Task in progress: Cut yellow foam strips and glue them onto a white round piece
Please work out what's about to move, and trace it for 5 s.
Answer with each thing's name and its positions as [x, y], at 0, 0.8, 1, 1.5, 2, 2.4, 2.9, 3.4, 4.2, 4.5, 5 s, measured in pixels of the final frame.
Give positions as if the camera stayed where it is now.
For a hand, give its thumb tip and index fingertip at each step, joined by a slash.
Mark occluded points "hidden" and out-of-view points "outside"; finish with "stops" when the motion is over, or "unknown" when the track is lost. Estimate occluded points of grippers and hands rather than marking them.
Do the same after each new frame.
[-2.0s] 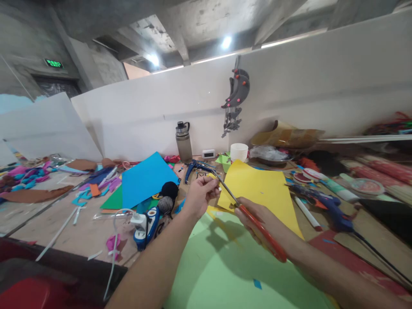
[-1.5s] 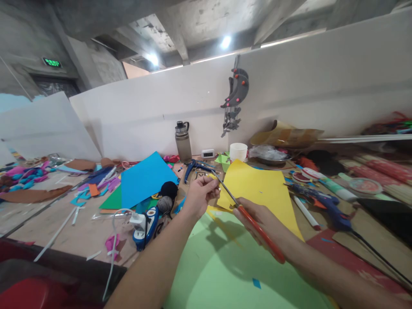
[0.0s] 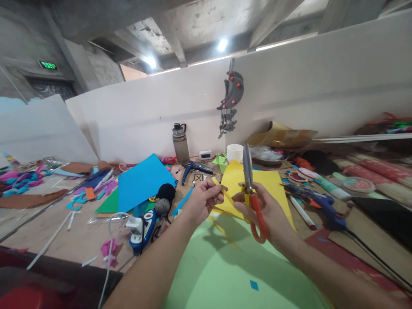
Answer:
red and yellow handled scissors: [251, 194] [250, 198] [250, 198] [251, 196] [244, 206] [241, 212] [240, 211] [253, 195] stops
yellow foam strip: [228, 196] [229, 197] [230, 197] [232, 199] [210, 183] [209, 182] [209, 185] [222, 193] [226, 200] [227, 198] [214, 184]
left hand: [223, 186]/[215, 189] [234, 199]/[230, 191] [235, 201]/[231, 192] [235, 198]/[229, 198] [207, 177]/[204, 178] [206, 176]/[203, 177] [206, 176]/[202, 179] [221, 186]/[212, 189] [227, 187]/[222, 175] [227, 188]/[221, 188] [228, 189]/[224, 192]
right hand: [234, 201]/[241, 185] [233, 202]/[238, 192] [233, 202]/[238, 192] [235, 200]/[239, 190] [233, 205]/[232, 208] [229, 212]/[238, 219] [229, 209]/[236, 216] [233, 200]/[241, 184] [233, 200]/[236, 189] stops

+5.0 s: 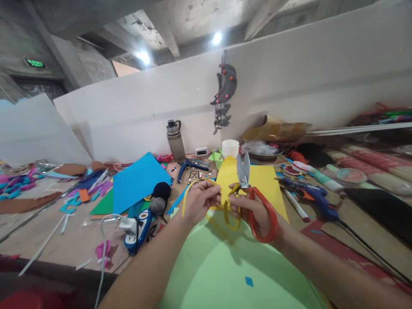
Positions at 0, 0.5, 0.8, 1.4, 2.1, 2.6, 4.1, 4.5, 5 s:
red and yellow handled scissors: [247, 190] [236, 203] [236, 206] [235, 208] stops
yellow foam strip: [207, 181] [190, 202] [193, 200] [199, 197] [201, 196] [200, 196] [187, 198] [202, 195] [201, 195]
left hand: [221, 186]/[218, 189] [201, 172]/[196, 177] [200, 173]/[194, 175] [201, 173]/[196, 175] [203, 173]/[198, 177] [202, 173]/[196, 178] [202, 173]/[197, 178] [204, 175]/[200, 177] [205, 176]/[199, 178]
right hand: [230, 195]/[230, 187] [224, 205]/[233, 211] [224, 207]/[236, 217] [224, 206]/[232, 218] [224, 208]/[234, 218] stops

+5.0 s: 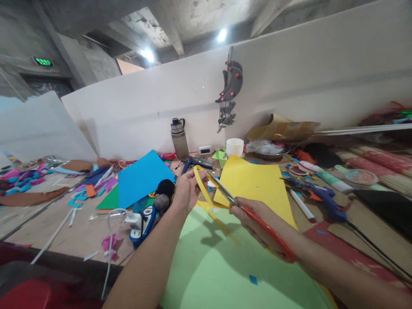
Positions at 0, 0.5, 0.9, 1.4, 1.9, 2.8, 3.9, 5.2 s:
red and yellow handled scissors: [241, 207] [240, 207] [250, 191] [247, 194] [243, 198] [244, 198] [245, 197] [241, 211]
yellow foam strip: [205, 192] [207, 192] [205, 173] [221, 190] [207, 182] [213, 188] [214, 189] [201, 200]
left hand: [209, 173]/[203, 175] [209, 172]/[204, 174] [219, 181]/[214, 187] [219, 178]/[218, 183] [203, 170]/[203, 173] [201, 169]/[207, 172] [204, 171]/[203, 172] [186, 164]/[186, 167]
right hand: [229, 206]/[239, 218] [229, 205]/[239, 218] [235, 194]/[237, 191] [231, 200]/[235, 193] [229, 207]/[234, 201] [232, 207]/[230, 201] [232, 208]/[233, 202] [236, 214]/[235, 206]

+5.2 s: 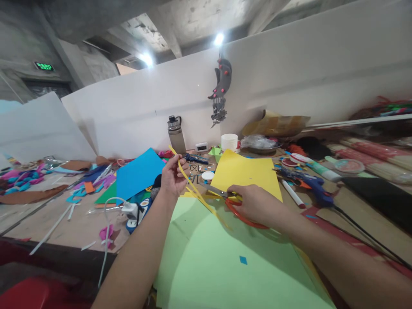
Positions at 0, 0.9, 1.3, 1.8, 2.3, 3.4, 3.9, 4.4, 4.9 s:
yellow foam strip: [194, 190] [201, 185] [205, 188] [218, 186] [231, 179] [224, 170] stops
white round piece: [207, 176] [207, 176] [207, 176] [207, 176] [208, 176] [198, 166] [201, 167] stops
left hand: [180, 156]/[180, 158] [197, 163]/[196, 165] [203, 165]/[201, 168] [202, 164]/[202, 171] [208, 178]/[204, 174] [194, 159]/[196, 159] [199, 161]/[199, 161] [201, 164]/[201, 161] [201, 163]/[202, 163]
right hand: [229, 203]/[228, 196] [229, 192]/[228, 190] [209, 169]/[208, 167] [215, 173]/[220, 173] [225, 166]/[227, 167] [225, 168]/[221, 175] [231, 168]/[227, 174] [230, 170]/[226, 176] [227, 165]/[228, 174]

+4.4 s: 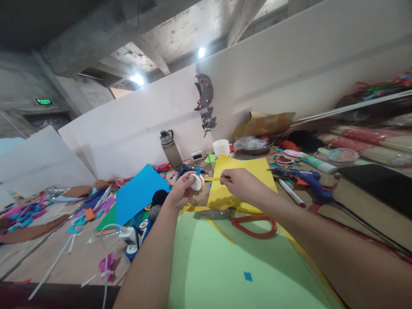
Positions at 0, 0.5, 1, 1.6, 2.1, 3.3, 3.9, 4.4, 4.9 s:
yellow foam strip: [221, 179] [221, 179] [222, 178] [221, 178] [216, 177] [221, 172] [229, 170] [234, 172] [233, 167]
white round piece: [196, 182] [195, 182] [194, 181] [192, 179] [191, 180] [199, 182] [202, 170] [208, 170] [211, 172]
left hand: [194, 176]/[195, 173] [194, 175]/[196, 175] [193, 174]/[196, 175] [191, 172]/[192, 173] [188, 174]/[190, 172] [195, 183]/[196, 176] [204, 177]/[205, 175] [212, 182]/[215, 175] [217, 177]/[204, 164]
right hand: [225, 178]/[222, 185] [220, 174]/[223, 183] [223, 177]/[222, 180] [210, 189]/[211, 195] [203, 196]/[202, 188] [211, 175]/[212, 176] [218, 169]/[220, 170] stops

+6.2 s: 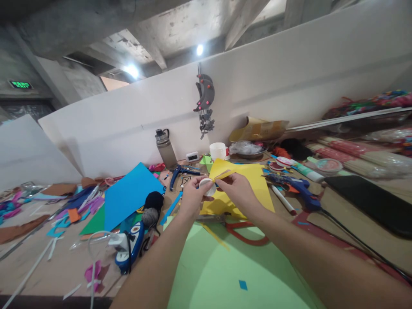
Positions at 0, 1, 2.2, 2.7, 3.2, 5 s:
yellow foam strip: [225, 174] [228, 168] [244, 163] [236, 164] [233, 165] hidden
white round piece: [206, 185] [206, 182] [205, 182] [207, 184] [199, 184] [195, 177]
blue glue gun with orange trigger: [301, 188] [301, 188] [301, 188] [301, 188] [301, 188] [310, 171]
left hand: [215, 181]/[209, 178] [213, 182]/[207, 176] [210, 180]/[205, 176] [213, 181]/[208, 176] [204, 178]/[199, 176] [196, 176]/[193, 171]
right hand: [215, 179]/[214, 179] [215, 177]/[215, 178] [216, 175]/[217, 176] [216, 177]/[217, 178] [221, 185]/[219, 186] [302, 179]/[306, 180]

